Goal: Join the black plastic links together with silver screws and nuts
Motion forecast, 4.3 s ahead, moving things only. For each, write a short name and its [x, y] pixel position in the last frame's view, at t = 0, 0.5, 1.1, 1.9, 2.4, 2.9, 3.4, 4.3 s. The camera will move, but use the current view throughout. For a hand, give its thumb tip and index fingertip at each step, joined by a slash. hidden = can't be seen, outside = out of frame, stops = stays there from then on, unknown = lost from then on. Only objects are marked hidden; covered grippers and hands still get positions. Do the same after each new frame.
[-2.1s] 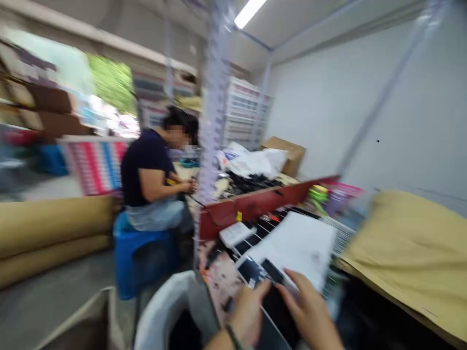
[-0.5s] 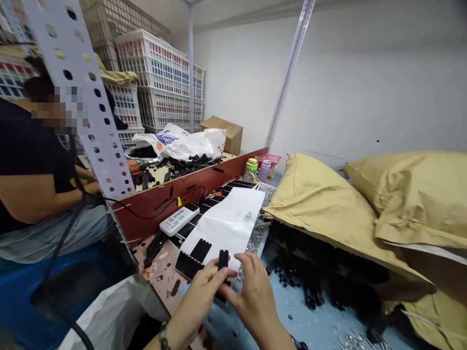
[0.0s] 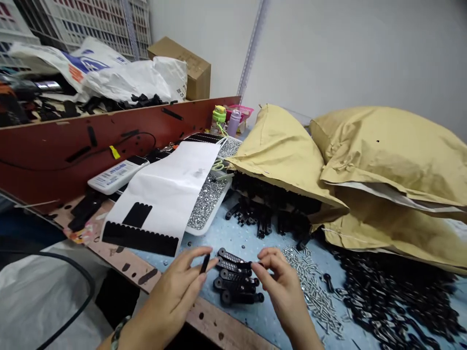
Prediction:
white sticker backing sheet: [168, 193] [168, 193] [168, 193] [168, 193] [168, 193] [168, 193] [176, 180] [177, 191]
second bunch of black adhesive strips: [142, 216] [142, 216] [142, 216] [142, 216] [142, 216] [142, 216] [153, 216] [250, 264]
left hand: [203, 279]/[221, 262] [209, 305]/[227, 289] [213, 308]/[231, 287] [216, 301]/[234, 279] [222, 297]/[237, 275] unknown
right hand: [248, 264]/[251, 278] [240, 280]/[241, 297] [239, 279]/[244, 295] [240, 263]/[245, 267] [238, 265]/[245, 272] [192, 240]/[192, 231] [166, 208]/[160, 212] [246, 262]/[245, 275]

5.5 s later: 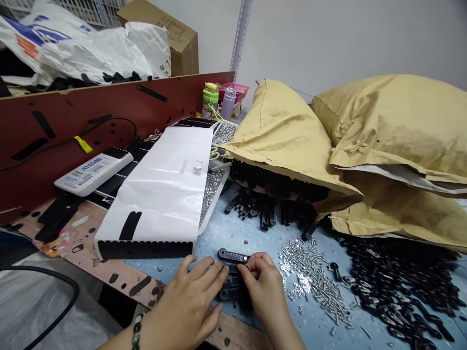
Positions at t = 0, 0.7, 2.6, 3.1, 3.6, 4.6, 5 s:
second bunch of black adhesive strips: [237, 269] [241, 253] hidden hidden hidden hidden hidden
bunch of assembled black links: [235, 276] [235, 276] [247, 288] hidden hidden hidden hidden
short black connector link 1: hidden hidden hidden hidden hidden [331, 307] [293, 327]
left hand: [215, 297]/[234, 271] [217, 281]/[224, 245] [240, 307]/[246, 262] unknown
right hand: [241, 256]/[245, 275] [250, 252]/[253, 266] [263, 304]/[245, 288] [228, 193]/[229, 181] [274, 224]/[267, 211] [330, 309]/[317, 290] [291, 327]/[285, 316]

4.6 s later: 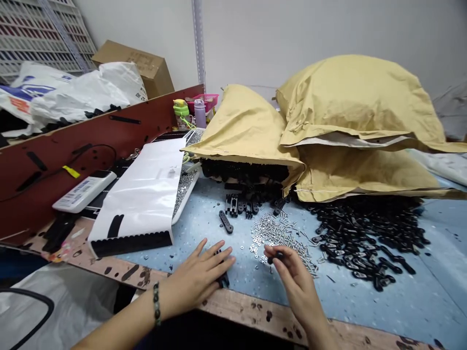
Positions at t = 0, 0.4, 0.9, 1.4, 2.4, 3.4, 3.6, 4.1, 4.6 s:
black slotted link body 1: [222, 276] [222, 270] [214, 271] [228, 255] [220, 258] stops
short black connector link 1: [276, 256] [239, 271] [227, 267] [239, 262] [235, 266] stops
black slotted link body 2: [226, 223] [226, 223] [226, 223] [226, 223] [226, 223] [234, 227] [229, 221] [235, 231] [222, 222]
short black connector link 2: hidden hidden hidden hidden hidden [256, 213] [246, 221] [250, 229] [236, 220]
left hand: [212, 277]/[235, 262] [225, 273]/[230, 271] [220, 274]/[220, 276] [230, 256]/[237, 254] unknown
right hand: [277, 258]/[272, 248] [239, 274]/[236, 268] [241, 263]/[235, 255] [244, 266]/[239, 254] [328, 202]/[336, 198] [256, 214]/[251, 205] [247, 216]/[249, 212] [248, 225]/[252, 222] [244, 240]/[245, 234]

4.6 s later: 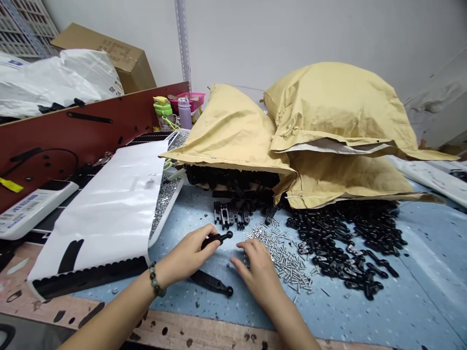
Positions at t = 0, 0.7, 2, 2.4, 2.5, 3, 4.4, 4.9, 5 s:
black slotted link body 2: [210, 240] [203, 246] hidden [211, 272] stops
short black connector link 2: [226, 235] [219, 247] hidden [224, 279] stops
black slotted link body 3: hidden hidden hidden [181, 244] [192, 242] [225, 244] [228, 262] [219, 266] [219, 266]
short black connector link 3: hidden hidden hidden [286, 222] [293, 220] [240, 246] [239, 266] [233, 280] [233, 280]
left hand: [221, 240]/[220, 243] [210, 248]/[216, 244] unknown
right hand: [235, 258]/[236, 251] [231, 252]/[225, 250] unknown

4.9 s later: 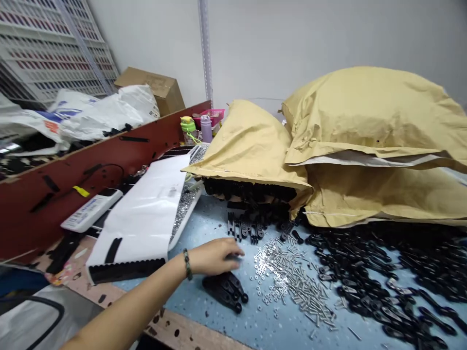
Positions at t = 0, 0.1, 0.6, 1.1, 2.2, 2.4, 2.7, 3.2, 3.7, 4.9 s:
black slotted link body 4: hidden hidden hidden [251, 218] [235, 247] [240, 261] [240, 258] [239, 260] [238, 259] [236, 271]
short black connector link 4: hidden hidden [319, 240] [308, 238] [246, 252] [248, 266] [247, 264] [247, 267] [245, 266] [242, 276]
left hand: [238, 262]/[246, 256] [244, 237]/[248, 233] [263, 216]/[256, 215] [266, 222]/[264, 219] [241, 251]/[247, 249] [246, 265]/[255, 267] [246, 258]/[254, 262] [243, 258]/[250, 263] [240, 259]/[248, 262] [257, 244]/[259, 239]

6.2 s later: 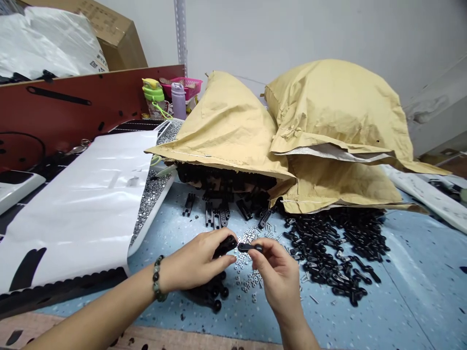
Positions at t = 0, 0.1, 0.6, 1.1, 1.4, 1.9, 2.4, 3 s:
black slotted link body 5: [225, 246] [226, 245] [229, 251] [222, 252] [222, 256] [218, 261] [216, 265] [214, 267]
short black connector link 5: [250, 248] [243, 251] [247, 257] [242, 257] [240, 261] [243, 265] [248, 255] [258, 279]
left hand: [236, 256]/[239, 248] [237, 258]/[240, 245] [243, 262]/[242, 255] [238, 262]/[234, 257] [236, 265]/[234, 261] [237, 273]/[233, 269] [229, 263]/[237, 262] [220, 258]/[232, 251]
right hand: [248, 249]/[248, 249] [245, 252]/[245, 251] [247, 259]/[245, 258] [242, 260]/[241, 261] [242, 261]/[241, 262] [248, 265]/[247, 262] [251, 255]/[248, 248] [258, 257]/[250, 269]

